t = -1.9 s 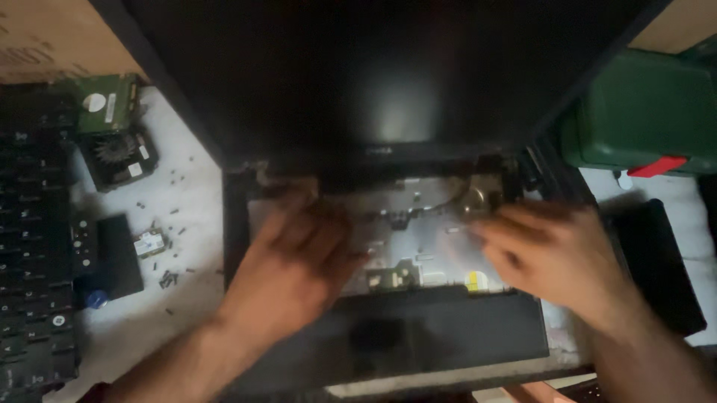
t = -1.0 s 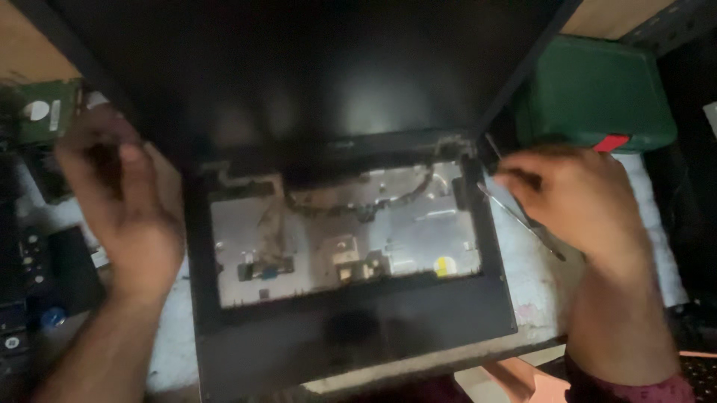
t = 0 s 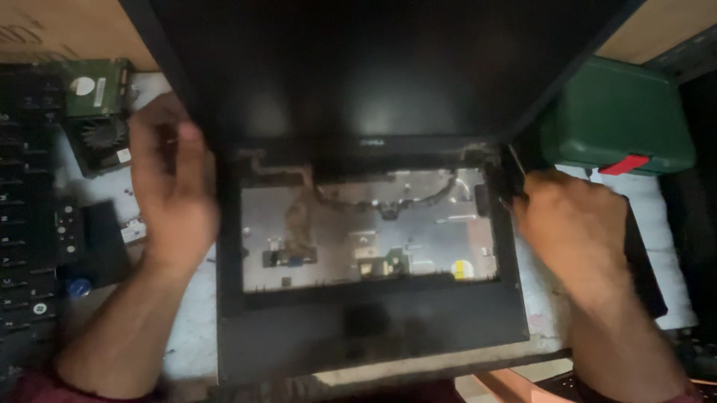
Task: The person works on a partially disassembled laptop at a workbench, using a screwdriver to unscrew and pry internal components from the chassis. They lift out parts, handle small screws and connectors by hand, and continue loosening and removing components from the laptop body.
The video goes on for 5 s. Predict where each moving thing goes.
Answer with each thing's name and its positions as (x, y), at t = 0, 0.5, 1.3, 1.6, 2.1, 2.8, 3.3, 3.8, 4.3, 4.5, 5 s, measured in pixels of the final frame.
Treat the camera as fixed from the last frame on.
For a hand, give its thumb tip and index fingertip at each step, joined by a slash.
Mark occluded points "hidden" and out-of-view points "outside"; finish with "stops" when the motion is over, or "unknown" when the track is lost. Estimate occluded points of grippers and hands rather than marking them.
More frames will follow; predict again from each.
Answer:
green-handled screwdriver: (522, 171) (534, 192) (593, 200) (644, 207) (551, 198) (527, 184) (523, 185) (505, 168) (472, 177) (478, 151) (485, 143)
left hand: (192, 135)/(191, 118) (229, 148)/(180, 116) (197, 109)/(195, 105) (195, 118)/(187, 112) (192, 120)/(184, 120) (194, 124)/(185, 114) (191, 116)/(180, 113) (192, 108)/(128, 76) (460, 200)/(478, 147) (475, 172)/(486, 149) (477, 165)/(482, 133)
right hand: (516, 201)/(535, 201) (519, 211)/(539, 202) (607, 170)/(616, 165) (647, 192)/(678, 158) (543, 204)/(591, 183) (524, 184)/(547, 155) (510, 185)/(530, 160) (484, 165)/(502, 137) (472, 166)/(481, 135) (470, 141)/(489, 131) (464, 144)/(483, 121)

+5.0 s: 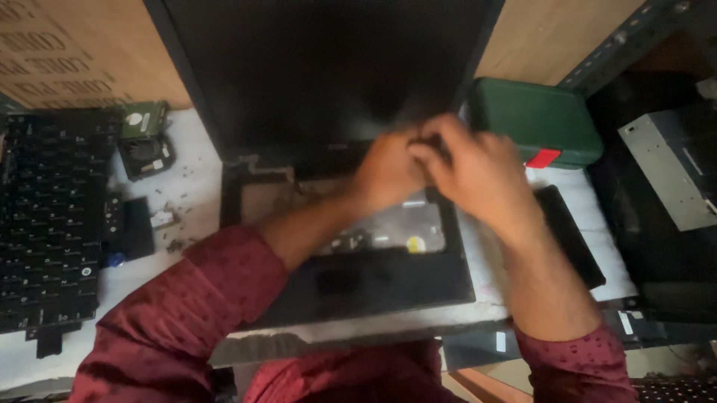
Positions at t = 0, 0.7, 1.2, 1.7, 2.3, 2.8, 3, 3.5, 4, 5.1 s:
green-handled screwdriver: (426, 150) (423, 157) (436, 165) (440, 167) (442, 166) (431, 170) (421, 173) (420, 178) (417, 177) (404, 153)
left hand: (435, 175)/(437, 150) (430, 184)/(430, 167) (398, 192)/(395, 194) (398, 194)/(397, 192) (348, 179)/(337, 171) (186, 110)/(181, 110) (174, 126)/(177, 117) (203, 129)/(193, 133) (193, 126)/(188, 125) (185, 136)/(190, 125)
right hand: (413, 154)/(424, 136) (416, 167)/(419, 141) (425, 175)/(439, 139) (441, 182)/(441, 148) (441, 166)/(450, 148) (427, 169)/(439, 154) (410, 176)/(425, 159) (423, 174)/(436, 160) (419, 175)/(429, 160) (388, 150)/(400, 130)

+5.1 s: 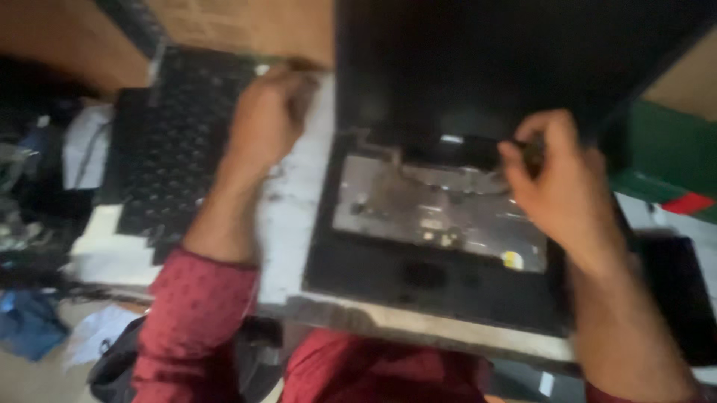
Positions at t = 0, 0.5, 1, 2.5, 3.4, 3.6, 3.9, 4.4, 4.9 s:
green-handled screwdriver: (522, 159) (521, 154) (522, 143) (503, 158) (508, 160) (505, 157) (509, 159) (524, 165) (536, 165)
left hand: (305, 95)/(312, 85) (310, 149)/(315, 144) (403, 148)/(404, 142) (490, 173)/(503, 166) (501, 174)/(510, 156) (508, 182)/(503, 161) (496, 187)/(505, 165) (460, 170)/(466, 165) (460, 182)/(473, 173)
right hand: (504, 152)/(525, 133) (515, 153)/(529, 140) (510, 139)/(535, 124) (505, 154)/(517, 137) (502, 156)/(527, 140) (510, 159)/(518, 139) (505, 159)/(522, 131) (519, 171)/(539, 140) (535, 173)/(550, 135)

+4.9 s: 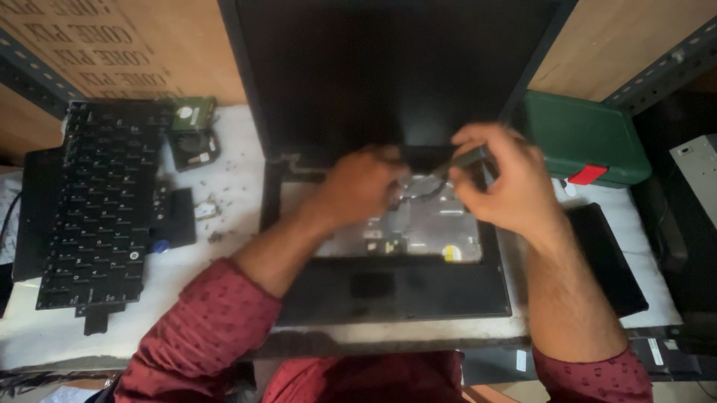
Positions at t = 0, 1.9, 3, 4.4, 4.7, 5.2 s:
green-handled screwdriver: (453, 166) (468, 151) (403, 181) (365, 149) (356, 163) (385, 163)
right hand: (455, 173)/(458, 138) (462, 158)/(503, 129) (400, 193)/(407, 153) (372, 160)/(351, 130) (355, 177)/(354, 146) (379, 172)/(383, 154)

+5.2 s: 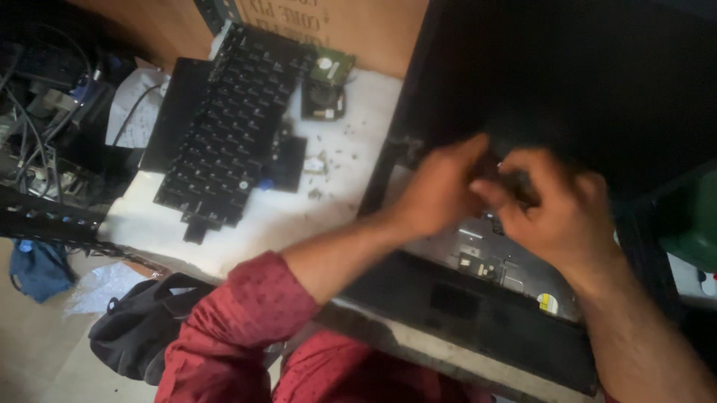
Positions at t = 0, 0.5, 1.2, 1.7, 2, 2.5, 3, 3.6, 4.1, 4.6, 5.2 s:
green-handled screwdriver: (506, 179) (502, 174) (508, 175) (513, 170) (527, 169) (539, 172) (548, 170) (494, 186) (515, 179) stops
left hand: (492, 191)/(491, 165) (493, 193)/(498, 161) (350, 139)/(349, 142) (384, 172)/(390, 159) (435, 187)/(443, 182) (442, 198)/(443, 191) (412, 166)/(420, 166) (372, 69)/(375, 63) (356, 72)/(369, 68) (372, 80)/(391, 69) (362, 80)/(367, 84)
right hand: (496, 186)/(508, 169) (497, 185)/(505, 161) (498, 183)/(513, 152) (504, 181)/(516, 146) (522, 181)/(539, 142) (533, 177)/(555, 145) (537, 170)/(568, 140) (490, 190)/(504, 168) (512, 180)/(539, 153) (511, 181)/(533, 155) (510, 180)/(533, 154)

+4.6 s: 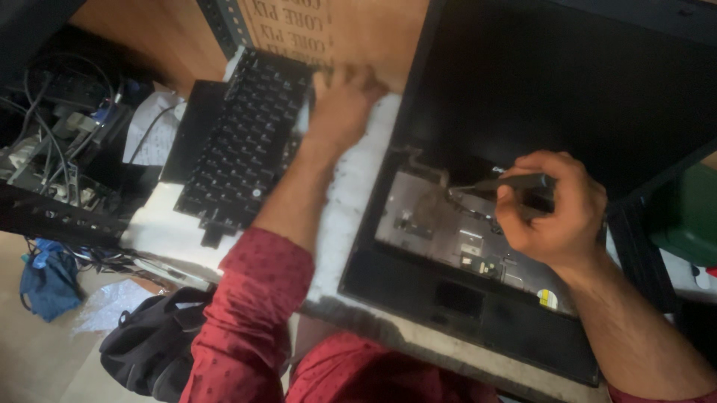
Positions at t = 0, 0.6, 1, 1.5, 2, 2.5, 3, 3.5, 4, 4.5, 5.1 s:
green-handled screwdriver: (506, 184) (506, 182) (507, 183) (507, 184) (515, 198) (508, 193) (473, 144) (455, 153) (450, 139) (439, 138) (436, 143)
left hand: (373, 98)/(390, 87) (364, 98)/(369, 101) (372, 95)/(377, 96) (345, 97)/(357, 88) (328, 124)/(329, 118) (423, 181)/(436, 159) (439, 169)/(444, 160) (431, 166)/(436, 157) (426, 159)/(430, 150) (417, 158)/(423, 148) (413, 162)/(417, 154)
right hand: (506, 186)/(524, 161) (505, 185)/(525, 159) (507, 185)/(526, 162) (509, 187)/(527, 163) (511, 207)/(540, 178) (502, 204)/(532, 168) (469, 154)/(493, 104) (457, 161)/(476, 125) (447, 155)/(473, 107) (438, 151)/(461, 108) (435, 157)/(462, 117)

